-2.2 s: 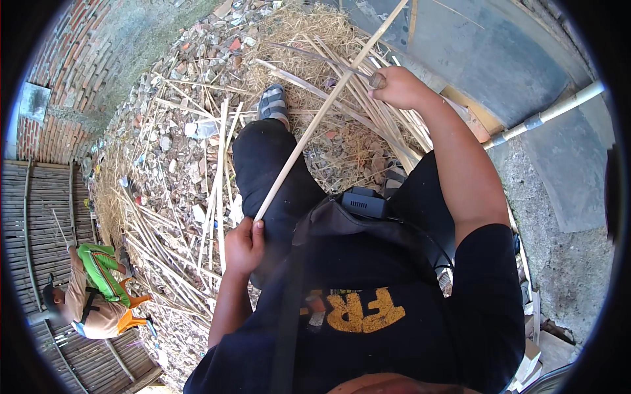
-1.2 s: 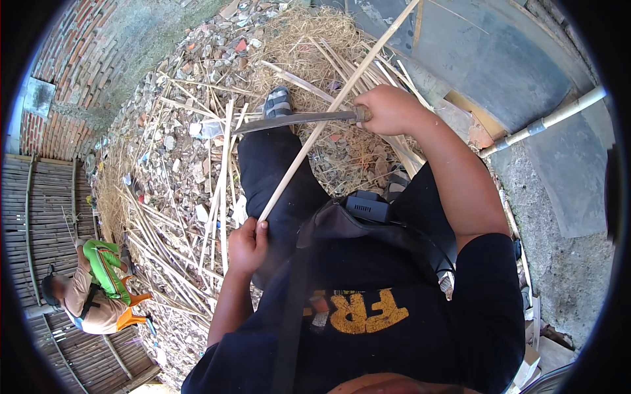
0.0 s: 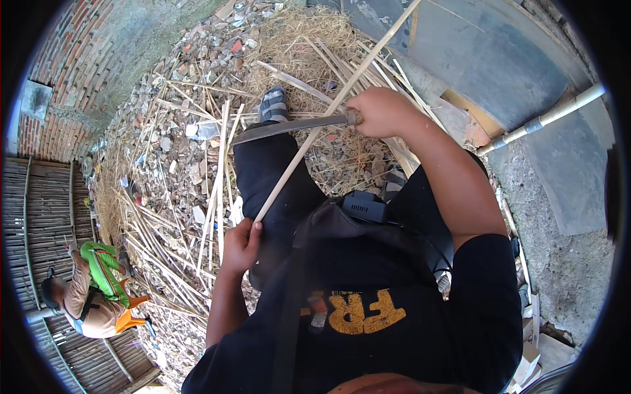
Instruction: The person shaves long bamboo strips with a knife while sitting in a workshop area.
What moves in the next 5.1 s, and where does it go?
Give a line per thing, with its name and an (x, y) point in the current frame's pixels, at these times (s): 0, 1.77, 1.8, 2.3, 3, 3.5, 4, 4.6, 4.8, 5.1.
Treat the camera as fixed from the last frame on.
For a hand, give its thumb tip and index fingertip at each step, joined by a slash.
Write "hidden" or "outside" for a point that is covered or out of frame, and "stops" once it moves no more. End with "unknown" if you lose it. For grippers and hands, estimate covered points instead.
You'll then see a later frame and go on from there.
long pale bamboo strip: (332, 106) (322, 116) (322, 115) (321, 115) (334, 105) stops
long knife with wooden handle: (300, 124) (332, 75) (327, 70) (329, 82) (333, 62) (331, 74) (306, 115) (316, 109) (325, 65) (299, 128)
right hand: (358, 128)/(362, 118) (367, 110)/(371, 102) (370, 106)/(374, 98) (366, 110)/(367, 101) (374, 97)/(378, 89) (369, 106)/(372, 94) (362, 123)/(363, 114) (358, 122)/(365, 113) (368, 98)/(375, 91) (362, 123)/(362, 116)

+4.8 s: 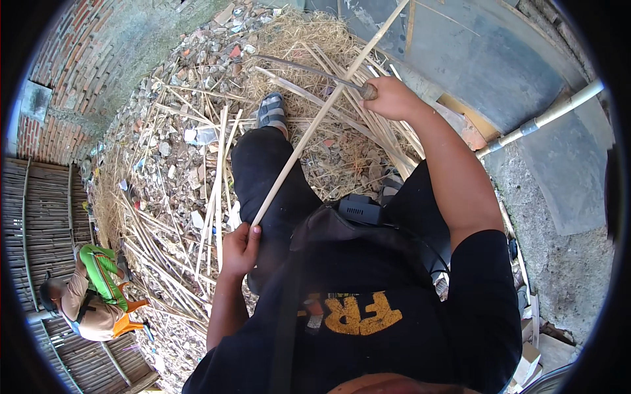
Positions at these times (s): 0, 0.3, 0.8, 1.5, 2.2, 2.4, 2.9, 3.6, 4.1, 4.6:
long pale bamboo strip: (324, 110) (323, 114) (326, 113) (325, 112) (323, 115) (323, 113) (322, 113) (319, 115) (337, 100) (338, 99)
long knife with wooden handle: (317, 72) (293, 135) (297, 114) (289, 130) (293, 127) (310, 91) (312, 87) (300, 100) (317, 84) (315, 84)
right hand: (360, 104)/(367, 96) (354, 129)/(355, 121) (353, 126)/(356, 116) (349, 132)/(351, 123) (354, 129)/(350, 120) (359, 116)/(360, 110) (357, 117)/(362, 110) (356, 122)/(357, 114) (367, 110)/(369, 104) (366, 110)/(364, 106)

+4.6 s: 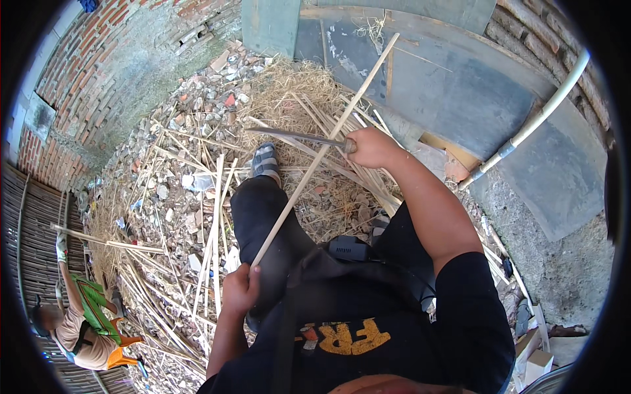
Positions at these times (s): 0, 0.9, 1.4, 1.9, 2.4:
long knife with wooden handle: (304, 136) (304, 152) (287, 183) (284, 179) (292, 154)
right hand: (351, 158)/(349, 154) (344, 167)/(346, 161) (340, 181)/(340, 174) (339, 179)/(342, 169) (341, 170)/(346, 161)

